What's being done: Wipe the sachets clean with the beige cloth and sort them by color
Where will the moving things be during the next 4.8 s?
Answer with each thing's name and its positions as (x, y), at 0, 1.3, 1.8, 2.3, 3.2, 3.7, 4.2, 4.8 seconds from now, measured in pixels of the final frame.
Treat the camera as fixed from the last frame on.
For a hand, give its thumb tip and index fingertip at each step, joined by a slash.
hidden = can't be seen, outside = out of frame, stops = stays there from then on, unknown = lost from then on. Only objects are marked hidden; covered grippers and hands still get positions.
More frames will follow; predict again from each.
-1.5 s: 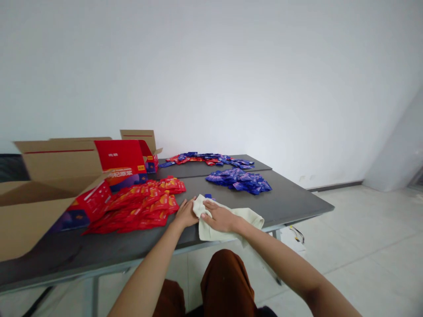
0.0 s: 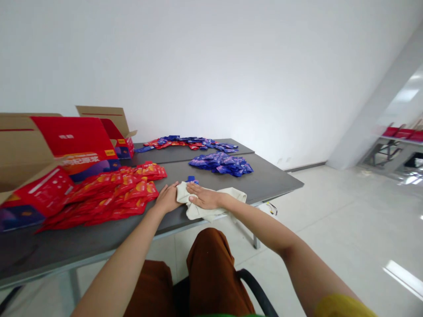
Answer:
beige cloth: (210, 202) hidden (206, 196) (204, 191) (206, 193) (201, 188) (209, 187) (216, 192)
blue sachet: (191, 180) (187, 184) hidden hidden (186, 175) (186, 174) (185, 173) (189, 174)
left hand: (185, 200)/(187, 186) (181, 187)/(184, 186) (177, 187)/(180, 187) (185, 194)/(186, 187) (182, 196)/(185, 185) (185, 192)/(182, 182) (181, 188)/(184, 182) (186, 175)/(181, 179)

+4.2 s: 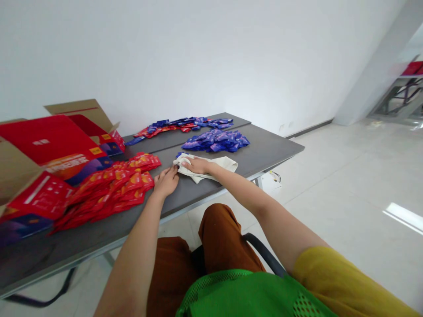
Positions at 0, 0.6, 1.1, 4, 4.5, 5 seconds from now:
beige cloth: (205, 167) (212, 171) (218, 174) (217, 171) (217, 173) (210, 167)
blue sachet: (134, 141) (134, 141) (134, 141) hidden (182, 166) (180, 174)
left hand: (176, 174)/(179, 167) (179, 160)/(175, 164) (176, 158)/(172, 160) unknown
right hand: (181, 164)/(181, 159) (190, 162)/(200, 169) (197, 163)/(204, 170) (202, 159)/(209, 173) (206, 157)/(208, 170) (201, 146)/(204, 160)

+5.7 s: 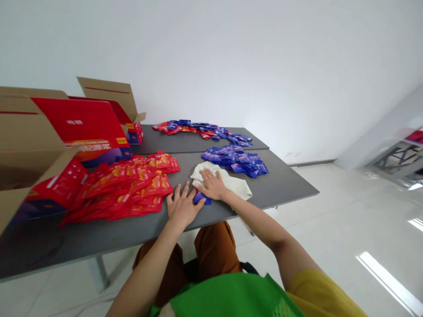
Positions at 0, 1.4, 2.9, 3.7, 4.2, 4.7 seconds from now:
beige cloth: (221, 181) (217, 191) (222, 195) (235, 188) (243, 174) (217, 193)
blue sachet: (202, 197) hidden (197, 179) (200, 177) (204, 186) hidden
left hand: (203, 199)/(197, 187) (203, 201)/(195, 185) (200, 201)/(193, 183) (210, 184)/(199, 179) (194, 188)/(199, 186) unknown
right hand: (196, 187)/(201, 172) (192, 203)/(196, 180) (205, 216)/(204, 194) (231, 184)/(228, 183) (250, 167)/(243, 165) (196, 207)/(198, 185)

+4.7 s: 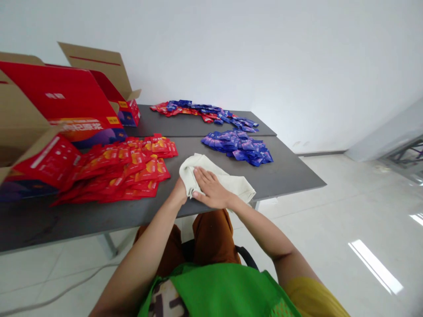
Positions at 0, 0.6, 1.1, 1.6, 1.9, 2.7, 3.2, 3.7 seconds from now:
beige cloth: (215, 180) (218, 181) (217, 185) (223, 182) (224, 178) (224, 175) (223, 178) (218, 195)
right hand: (191, 195)/(195, 172) (195, 184)/(197, 169) (190, 200)/(194, 176) (194, 191)/(204, 169) (197, 183)/(203, 166) (199, 180)/(206, 163) (199, 179)/(205, 164) (189, 193)/(204, 179)

